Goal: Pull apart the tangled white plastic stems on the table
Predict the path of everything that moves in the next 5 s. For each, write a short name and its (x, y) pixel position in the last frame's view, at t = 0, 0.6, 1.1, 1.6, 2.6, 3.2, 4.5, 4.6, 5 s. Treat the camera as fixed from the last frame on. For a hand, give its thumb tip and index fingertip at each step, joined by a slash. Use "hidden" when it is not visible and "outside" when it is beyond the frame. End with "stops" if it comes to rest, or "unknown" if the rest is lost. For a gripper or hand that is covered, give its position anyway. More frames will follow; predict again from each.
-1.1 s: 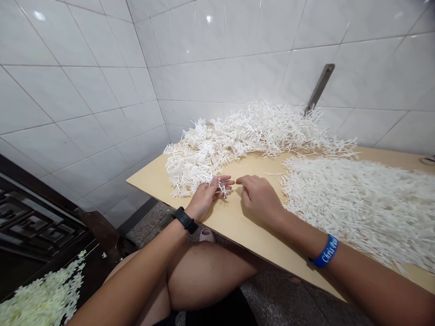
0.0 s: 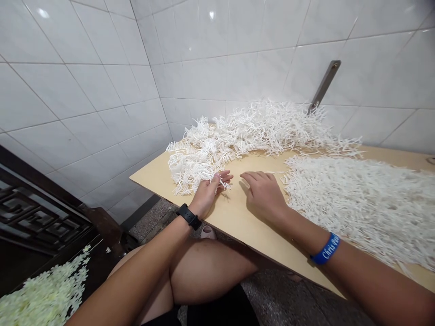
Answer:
tangled bunch of white plastic stems: (219, 182) (206, 178) (207, 177) (206, 178) (213, 180) (216, 179) (231, 186) stops
left hand: (222, 173)/(231, 173) (213, 168)/(220, 180) (213, 169)/(221, 174) (209, 169)/(219, 173) (217, 171)/(229, 176) (221, 172)/(232, 179) (241, 192)/(239, 193) (240, 191)/(239, 191) (243, 194)/(242, 198)
right hand: (246, 184)/(240, 180) (225, 207)/(230, 215) (244, 190)/(232, 181) (263, 178)/(259, 162) (284, 166)/(265, 175) (255, 187)/(250, 187) (240, 190)/(240, 194) (239, 191)/(239, 194) (241, 195)/(245, 196)

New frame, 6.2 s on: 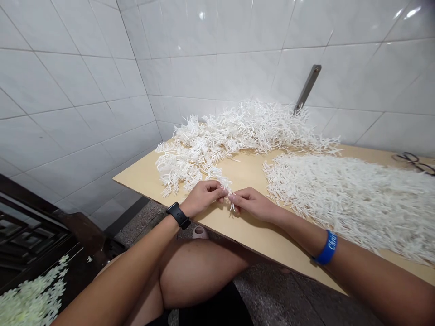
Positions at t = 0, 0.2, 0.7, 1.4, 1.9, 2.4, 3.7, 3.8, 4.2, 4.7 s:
tangled bunch of white plastic stems: (224, 187) (223, 185) (221, 187) (225, 182) (226, 185) (227, 181) (225, 182) (226, 183) (226, 184) (228, 176)
left hand: (230, 191)/(222, 200) (233, 192)/(227, 204) (235, 199)/(230, 212) (237, 204)/(236, 211) (233, 193)/(229, 207) (236, 199)/(235, 202) (230, 187)/(229, 199) (228, 187)/(229, 199) (233, 194)/(229, 209) (232, 195)/(236, 196)
right hand: (230, 196)/(236, 215) (231, 191)/(235, 210) (233, 187)/(241, 208) (237, 182)/(241, 189) (231, 190)/(235, 195) (236, 184)/(238, 188) (233, 188)/(235, 191) (232, 188)/(234, 193) (231, 183)/(240, 198) (243, 174)/(243, 187)

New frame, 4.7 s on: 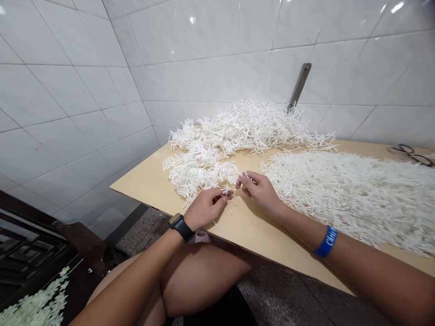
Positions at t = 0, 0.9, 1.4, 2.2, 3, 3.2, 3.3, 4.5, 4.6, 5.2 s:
tangled bunch of white plastic stems: (224, 178) (219, 182) (219, 181) (219, 182) (223, 179) (222, 179) (221, 179) (179, 169) (175, 171) (185, 177)
left hand: (229, 197)/(233, 198) (231, 192)/(228, 201) (228, 195)/(225, 203) (227, 193)/(233, 200) (233, 196)/(235, 196) (234, 197)/(232, 200) (230, 195)/(230, 203) (174, 162)/(184, 157) (173, 166)/(175, 158) (192, 175)/(197, 172)
right hand: (239, 175)/(240, 188) (231, 187)/(234, 196) (238, 175)/(243, 189) (224, 187)/(235, 200) (230, 178)/(229, 187) (225, 185)/(224, 194) (224, 187)/(224, 197) (182, 189)/(180, 182) (185, 216)/(182, 193) (256, 209)/(239, 193)

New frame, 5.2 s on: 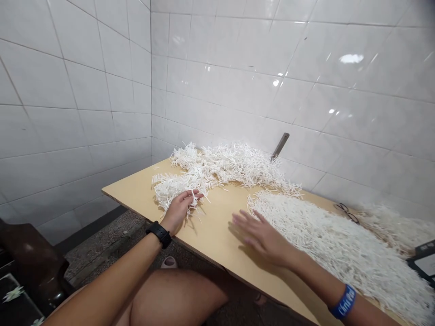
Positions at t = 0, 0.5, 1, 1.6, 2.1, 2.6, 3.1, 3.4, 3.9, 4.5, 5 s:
tangled bunch of white plastic stems: (189, 196) (196, 198) (206, 208) (210, 211) (214, 215) (215, 217) (209, 215) (216, 214) (216, 215) (210, 209) (223, 208)
left hand: (197, 195)/(199, 193) (202, 200)/(204, 198) (209, 208)/(211, 204) (211, 209)/(211, 211) (221, 221)/(217, 218) (217, 216)/(218, 220) (207, 203)/(206, 212) (211, 215)/(213, 218) (215, 209)/(211, 223) (208, 199)/(207, 212) (220, 214)/(220, 208)
right hand: (245, 235)/(233, 219) (219, 193)/(218, 186) (222, 207)/(214, 207) (209, 220)/(208, 215) (216, 215)/(220, 227) (216, 215)/(214, 227) (215, 219)/(222, 229) (221, 209)/(223, 221) (215, 214)/(217, 226) (217, 221)/(225, 232) (227, 203)/(224, 209)

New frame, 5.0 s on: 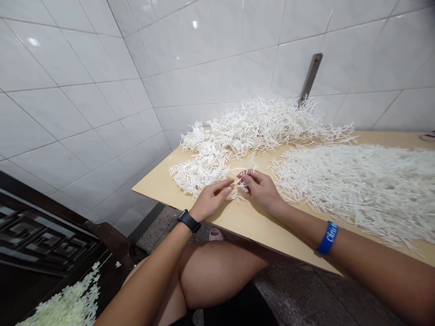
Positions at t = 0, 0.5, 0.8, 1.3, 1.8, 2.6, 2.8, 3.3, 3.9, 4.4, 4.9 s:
tangled bunch of white plastic stems: (238, 182) (222, 191) (215, 188) (215, 185) (215, 182) (229, 186) (229, 189) (230, 191) (228, 186) (221, 182) (224, 184)
left hand: (234, 189)/(237, 182) (219, 178)/(224, 176) (212, 175)/(217, 176) (219, 179)/(221, 174) (220, 180)/(216, 168) (232, 188)/(235, 180) (231, 187)/(232, 200) (234, 191)/(233, 206) (236, 184)/(242, 187) (222, 175)/(230, 176) (231, 180)/(240, 176)
right hand: (241, 175)/(241, 183) (220, 216)/(209, 201) (252, 181)/(257, 169) (258, 174)/(254, 174) (245, 180)/(241, 180) (227, 190)/(231, 199) (226, 193)/(228, 202) (230, 200)/(226, 206) (223, 194)/(235, 210) (239, 196)/(236, 198) (226, 200)/(229, 195)

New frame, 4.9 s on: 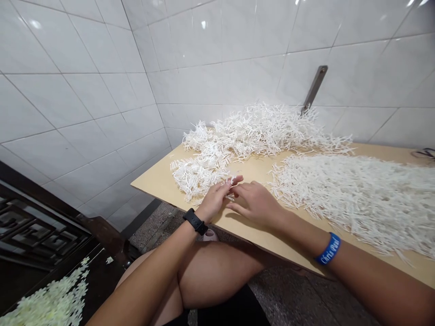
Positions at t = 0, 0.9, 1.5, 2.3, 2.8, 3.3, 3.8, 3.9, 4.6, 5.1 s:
tangled bunch of white plastic stems: (226, 185) (215, 176) (230, 180) (222, 173) (219, 171) (238, 173) (249, 182) (254, 178) (276, 195) (250, 176)
left hand: (234, 181)/(243, 178) (219, 173)/(228, 176) (235, 188)/(241, 184) (220, 177)/(216, 175) (224, 180)/(215, 163) (233, 181)/(228, 191) (228, 178)/(232, 183) (236, 175)/(238, 182) (212, 130)/(219, 128) (238, 159)/(239, 163)
right hand: (228, 201)/(231, 196) (238, 195)/(229, 182) (244, 184)/(239, 176) (252, 175)/(250, 183) (241, 182)/(238, 175) (235, 183)/(237, 148) (249, 184)/(266, 192) (259, 182)/(274, 192) (269, 185)/(261, 188) (276, 168)/(268, 170)

